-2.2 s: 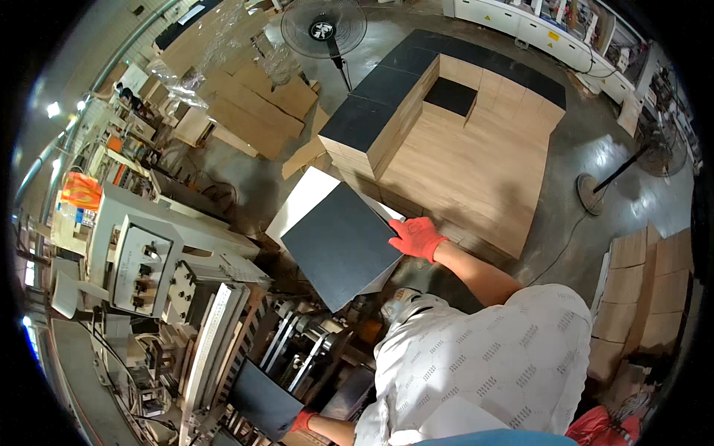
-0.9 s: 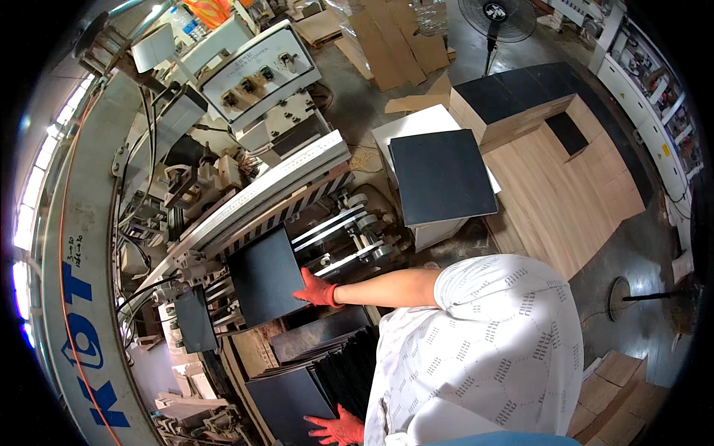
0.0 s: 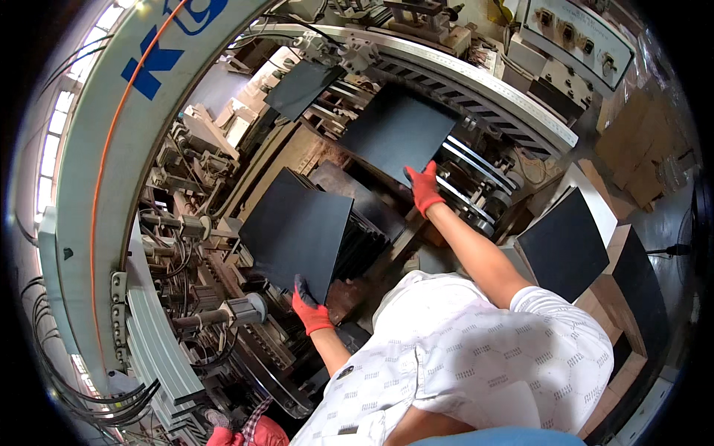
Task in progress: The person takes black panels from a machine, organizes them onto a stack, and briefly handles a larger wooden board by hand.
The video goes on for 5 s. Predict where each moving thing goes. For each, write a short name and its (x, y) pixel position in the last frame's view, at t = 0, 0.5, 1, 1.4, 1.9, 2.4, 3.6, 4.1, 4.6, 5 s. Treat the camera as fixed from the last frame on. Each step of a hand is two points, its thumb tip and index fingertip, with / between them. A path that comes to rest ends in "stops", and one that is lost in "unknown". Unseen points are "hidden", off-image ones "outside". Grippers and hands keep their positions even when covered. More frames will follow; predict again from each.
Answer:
black square panel: (399, 132) (485, 204) (532, 238) (562, 253) (572, 258) (564, 235) (579, 231) stops
black square panel: (296, 232) (348, 201) (390, 137) (397, 122) (391, 120) (395, 120) (411, 116) (424, 120) (439, 125) (426, 119)
left hand: (304, 282)/(299, 275) (334, 243)/(331, 239) (385, 163)/(382, 160) (381, 150)/(390, 148) (366, 144)/(377, 135) (374, 146)/(382, 142) (424, 161)/(408, 143) (485, 178)/(477, 161) (487, 172)/(478, 163) (465, 160)/(458, 158)
right hand: (407, 169)/(418, 161) (508, 262)/(511, 243) (536, 309)/(553, 292) (551, 326)/(566, 314) (575, 307)/(588, 301) (566, 282)/(584, 283) (589, 285)/(594, 284) stops

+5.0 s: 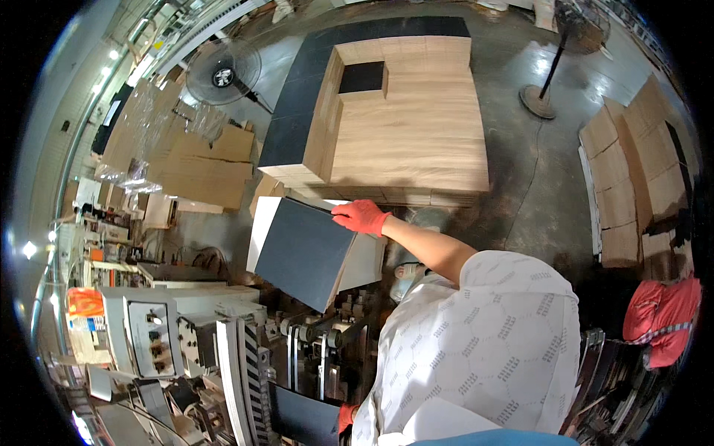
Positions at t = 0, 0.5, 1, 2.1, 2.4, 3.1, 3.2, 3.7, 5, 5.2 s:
black square panel: (303, 252) (319, 255) (319, 255) (319, 255) (319, 255) (319, 255) (319, 255) (319, 255) hidden hidden
black square panel: (305, 415) (304, 416) (306, 419) (330, 429) (330, 429) (332, 418) (343, 420) (339, 372) (316, 282) (311, 264)
black square panel: outside outside outside outside outside outside (439, 445) outside (329, 437) (311, 418)
left hand: (318, 378)/(320, 376) (319, 389)/(323, 384) (321, 398)/(325, 392) (391, 427)/(389, 435) outside (481, 430)/(486, 429) (480, 425)/(481, 426) outside (368, 412)/(365, 416) (365, 420)/(361, 424)
right hand: (337, 222)/(336, 216) (338, 209)/(333, 193) (363, 158)/(362, 136) (359, 380)/(351, 378) (351, 415)/(348, 406) (350, 401)/(346, 399) (353, 400)/(349, 398) (382, 320)/(360, 325) (353, 252)/(345, 231) (343, 257)/(333, 229)

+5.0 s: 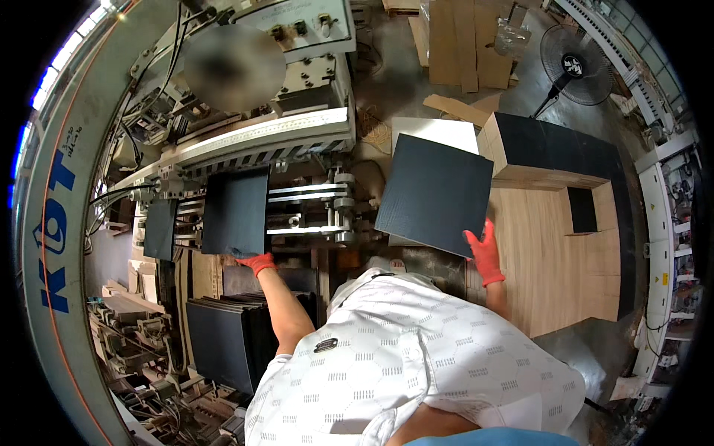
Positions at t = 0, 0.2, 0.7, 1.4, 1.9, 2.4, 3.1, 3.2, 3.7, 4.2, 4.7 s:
black square panel: (435, 194) (456, 190) (462, 179) (441, 202) (441, 202) (441, 202) (441, 202) (441, 202) (441, 202) (441, 202) hidden
black square panel: (235, 212) (256, 191) (250, 196) (254, 210) (260, 219) (259, 221) (304, 233) (338, 228) (395, 236) (458, 210) (443, 193)
black square panel: (216, 343) (216, 343) (216, 343) (216, 343) (216, 343) (239, 341) (244, 320) (244, 291) (251, 218) (253, 204) (246, 203)
left hand: (273, 249)/(266, 245) (265, 250)/(259, 245) (272, 242)/(264, 235) (270, 259)/(257, 258) (262, 377)/(260, 391) (262, 376)/(262, 388) (257, 353)/(252, 350) (254, 328)/(251, 326) (261, 237)/(258, 240) (249, 236)/(256, 224) (252, 228)/(255, 225)
right hand: (472, 235)/(487, 222) (469, 226)/(490, 210) (481, 217)/(500, 208) (368, 229)/(366, 213) (280, 236)/(288, 234) (281, 235)/(287, 229) (371, 267)/(360, 250) (403, 268)/(396, 248) (453, 297)/(464, 270) (497, 269)/(506, 251) (475, 234)/(488, 223)

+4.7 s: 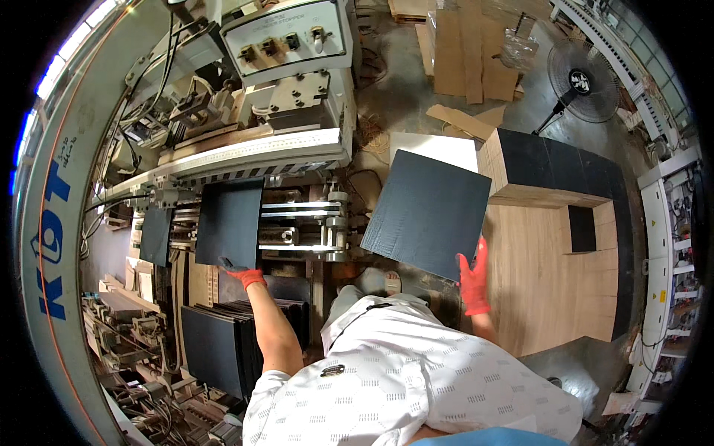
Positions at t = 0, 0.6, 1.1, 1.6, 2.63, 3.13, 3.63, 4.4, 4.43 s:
black square panel: (427, 214) (433, 206) (416, 229) (416, 229) (416, 229) (416, 229) hidden hidden hidden
black square panel: (229, 224) (236, 219) (218, 242) (227, 259) (230, 273) (314, 277) (400, 238) (435, 207) (436, 204)
black square panel: (210, 349) (210, 349) (210, 349) (210, 349) (232, 351) (235, 249) (232, 232) (235, 219) (234, 220)
left hand: (236, 249)/(239, 245) (229, 252)/(229, 246) (253, 317)/(242, 314) (253, 402)/(251, 415) (252, 381)/(245, 379) (245, 274)/(241, 274) (233, 259)/(240, 248) (230, 250)/(236, 244) (237, 248)/(239, 244)
right hand: (461, 256)/(475, 244) (465, 251)/(486, 233) (296, 281)/(298, 262) (261, 262)/(269, 254) (299, 270)/(299, 254) (421, 310)/(413, 285) (467, 305)/(475, 288) (458, 260)/(480, 237) (459, 259)/(482, 236)

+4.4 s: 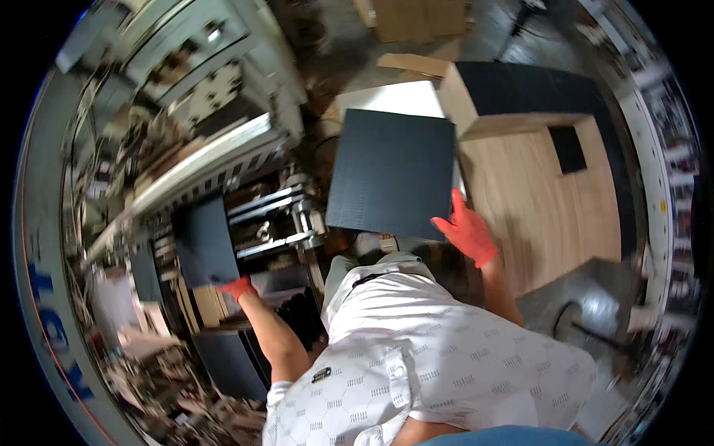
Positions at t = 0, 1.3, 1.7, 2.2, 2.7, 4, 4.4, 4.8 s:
black square panel: (392, 173) (408, 187) (420, 168) (432, 141) (429, 156) hidden hidden hidden
black square panel: (205, 242) (218, 251) stops
stack of black panels: (393, 176) (403, 170) (404, 163) (412, 152) (407, 169) (444, 121) (431, 136) (428, 139)
left hand: (217, 268)/(220, 262) (345, 208)/(352, 206) (385, 195)/(394, 192) (391, 194)/(394, 178) (429, 225)/(421, 210) (464, 157)/(429, 92) (456, 189)/(409, 150) (457, 189)/(375, 192)
right hand: (439, 220)/(459, 188) (436, 325)/(437, 323) (496, 219)/(497, 209) (435, 103)/(425, 94) (430, 115)/(419, 119) (483, 116)/(481, 93) (431, 56)/(407, 64) (448, 57)/(423, 64)

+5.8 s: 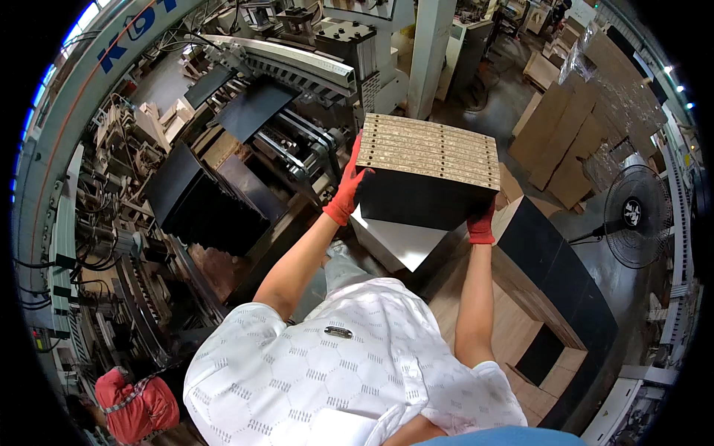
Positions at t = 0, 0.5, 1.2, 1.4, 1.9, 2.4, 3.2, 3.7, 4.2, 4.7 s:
stack of black panels: (427, 171) (428, 176) (420, 172) (414, 174) (422, 175) (427, 172) (411, 152) (414, 149) (422, 151) (431, 165)
left hand: (372, 170)/(360, 136) (381, 170)/(366, 132) (367, 174)/(358, 150) (362, 178)/(356, 162) (370, 173)/(354, 126) (383, 172)/(366, 124) (386, 174)/(369, 110) (389, 173)/(373, 106) (390, 176)/(374, 111) (382, 185)/(369, 111)
right hand: (482, 194)/(478, 180) (482, 204)/(480, 189) (473, 198)/(471, 182) (468, 198)/(465, 183) (472, 201)/(473, 185) (475, 202)/(483, 187) (445, 129)/(458, 115) (446, 121)/(456, 118) (447, 125)/(464, 119) (490, 214)/(510, 168)

